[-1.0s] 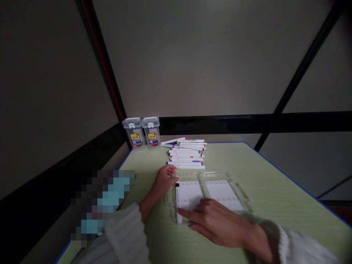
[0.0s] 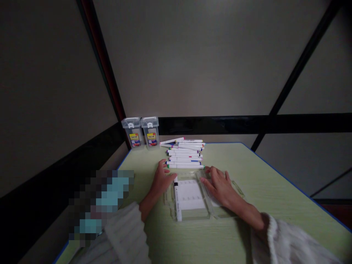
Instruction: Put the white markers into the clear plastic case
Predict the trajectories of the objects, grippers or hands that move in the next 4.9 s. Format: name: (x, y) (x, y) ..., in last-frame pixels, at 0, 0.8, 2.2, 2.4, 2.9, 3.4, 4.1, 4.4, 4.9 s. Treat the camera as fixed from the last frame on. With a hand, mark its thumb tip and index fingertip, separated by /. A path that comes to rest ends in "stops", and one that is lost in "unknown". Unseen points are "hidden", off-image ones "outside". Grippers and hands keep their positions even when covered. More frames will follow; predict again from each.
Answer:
white marker with green ends: (185, 166) (186, 167) (185, 163) (185, 163) (184, 166) (196, 177) (206, 184) (204, 184) (201, 183)
left hand: (175, 174)/(166, 161) (173, 173)/(168, 162) (170, 167)/(169, 163) (171, 167)/(170, 163) (170, 168)/(170, 164) (174, 170)/(174, 167) (183, 176)/(186, 174) (184, 176)/(187, 173) (184, 175)/(184, 176)
right hand: (203, 179)/(205, 176) (200, 182)/(202, 176) (206, 178)/(202, 166) (207, 179)/(203, 167) (208, 182)/(200, 169) (201, 189)/(193, 185) (201, 184)/(192, 181) (201, 184)/(192, 178) (198, 185)/(192, 181)

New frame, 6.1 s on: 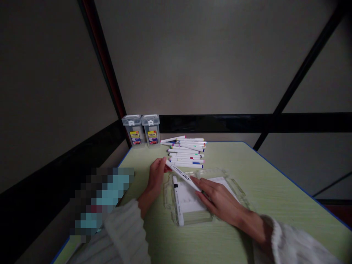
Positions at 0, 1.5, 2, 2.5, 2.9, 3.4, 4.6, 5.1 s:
white marker with green ends: (186, 178) (184, 193) stops
left hand: (167, 158)/(168, 164) (178, 167)/(179, 168) (184, 175)/(182, 172) (184, 175)/(182, 173) (183, 176)/(182, 173) (182, 176)/(181, 172) (182, 177)/(181, 172) (181, 174)/(180, 170)
right hand: (198, 193)/(188, 179) (188, 234)/(181, 209) (187, 235)/(181, 205) (188, 234)/(180, 204) (186, 233)/(180, 204) (187, 232)/(181, 206) (187, 236)/(180, 210) (188, 228)/(183, 213)

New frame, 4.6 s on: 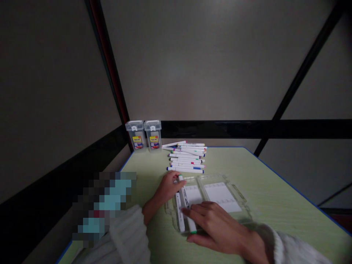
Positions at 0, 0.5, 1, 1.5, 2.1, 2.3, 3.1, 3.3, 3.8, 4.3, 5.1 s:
white marker with green ends: (186, 202) (186, 200) (188, 183) (194, 174) (202, 176) (206, 176) (237, 165) (239, 166) stops
left hand: (183, 182)/(182, 177) (182, 179)/(181, 175) (175, 168)/(172, 163) (175, 171)/(175, 164) (178, 176)/(180, 168) (181, 180)/(184, 170) (179, 179)/(181, 175) (179, 179)/(181, 175) (179, 179)/(180, 177) (178, 179)/(180, 177) (175, 182)/(179, 179)
right hand: (188, 242)/(182, 215) (189, 234)/(184, 218) (201, 200)/(195, 193) (212, 184)/(206, 183) (222, 182)/(216, 181) (227, 183)/(221, 182) (248, 177)/(247, 178) (248, 178)/(248, 178) (247, 176)/(249, 176) (246, 176)/(249, 176) (245, 174)/(250, 170)

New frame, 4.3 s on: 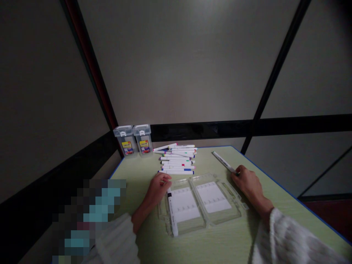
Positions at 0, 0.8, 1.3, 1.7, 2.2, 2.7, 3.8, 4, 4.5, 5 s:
left hand: (169, 183)/(171, 180) (166, 186)/(170, 183) (166, 185)/(170, 183) (167, 185)/(171, 184) (165, 183)/(170, 182) (158, 181)/(160, 173) (159, 181)/(158, 172) (159, 180)/(158, 172) (157, 179)/(157, 172) (158, 173)/(151, 169)
right hand: (234, 173)/(236, 173) (233, 172)/(237, 168) (227, 172)/(229, 170) (220, 174)/(224, 179) (218, 174)/(221, 179) (210, 177)/(208, 176) (191, 192)/(192, 174) (190, 193)/(190, 175) (195, 189)/(193, 173) (196, 185)/(192, 172)

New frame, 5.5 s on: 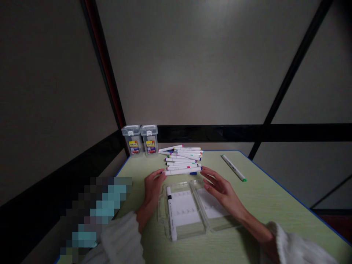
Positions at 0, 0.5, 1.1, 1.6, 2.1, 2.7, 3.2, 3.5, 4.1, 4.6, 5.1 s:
white marker with dark blue ends: (183, 171) (185, 173) (182, 182) (178, 198) (175, 203) (176, 207) stops
left hand: (166, 173)/(164, 170) (167, 171)/(168, 171) (164, 169)/(164, 174) (169, 173)/(167, 178) (172, 177)/(171, 177) (175, 181)/(174, 182) stops
right hand: (206, 185)/(202, 173) (208, 180)/(205, 172) (204, 191)/(198, 189) (192, 227)/(186, 222) (181, 232)/(177, 231) (178, 242)/(180, 242) (178, 247)/(178, 242) (180, 248)/(176, 243) (180, 253)/(174, 242) (180, 249)/(174, 243) (179, 249)/(175, 241)

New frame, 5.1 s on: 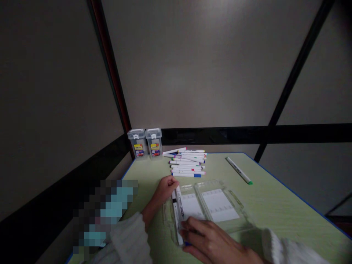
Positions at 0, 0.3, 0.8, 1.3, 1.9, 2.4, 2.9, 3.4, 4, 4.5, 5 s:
white marker with dark blue ends: (181, 210) (182, 210) (183, 210) (183, 199) (193, 187) (196, 186) (215, 174) (227, 168) (232, 171) (235, 172) (236, 172)
left hand: (180, 184)/(177, 186) (180, 183)/(178, 186) (180, 184)/(177, 187) (175, 177)/(173, 182) (174, 177)/(174, 179) (174, 178)/(174, 177) (175, 178)/(173, 176) (175, 179)/(174, 177) stops
right hand: (186, 251)/(181, 242) (187, 249)/(180, 239) (188, 250)/(179, 238) (197, 226)/(187, 217) (209, 196)/(207, 196) (211, 193)/(213, 198) (226, 182)/(227, 187) (237, 178)/(239, 181) (242, 180)/(243, 182) (244, 182)/(244, 183) (245, 182)/(245, 183)

